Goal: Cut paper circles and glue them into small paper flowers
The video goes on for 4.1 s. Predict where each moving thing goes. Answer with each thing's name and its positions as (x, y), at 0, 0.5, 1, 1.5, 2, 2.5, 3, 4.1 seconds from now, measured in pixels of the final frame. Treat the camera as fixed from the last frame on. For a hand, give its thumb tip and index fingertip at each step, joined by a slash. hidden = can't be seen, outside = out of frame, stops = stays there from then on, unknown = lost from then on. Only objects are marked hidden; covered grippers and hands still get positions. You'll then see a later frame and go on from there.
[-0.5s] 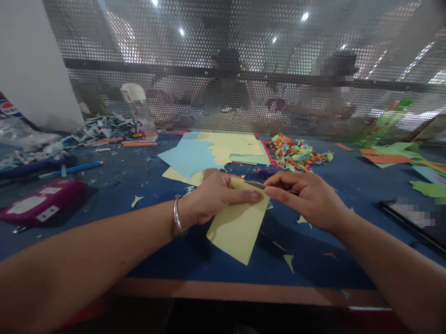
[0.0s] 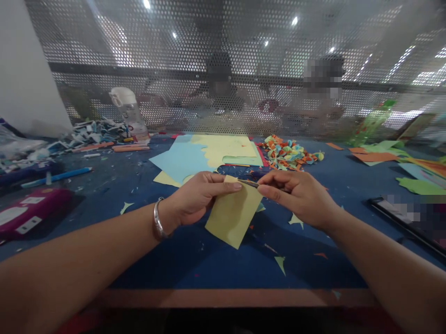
small yellow paper sheet: (233, 212) (237, 215) (237, 218) (236, 221) (237, 223) (236, 225) (234, 228) (210, 224)
left hand: (246, 187)/(243, 192) (248, 189)/(246, 193) (250, 191)/(246, 198) (250, 193)/(245, 200) (251, 193)/(247, 199) (250, 197)/(247, 203) (252, 200)/(249, 205) (237, 205)/(231, 211)

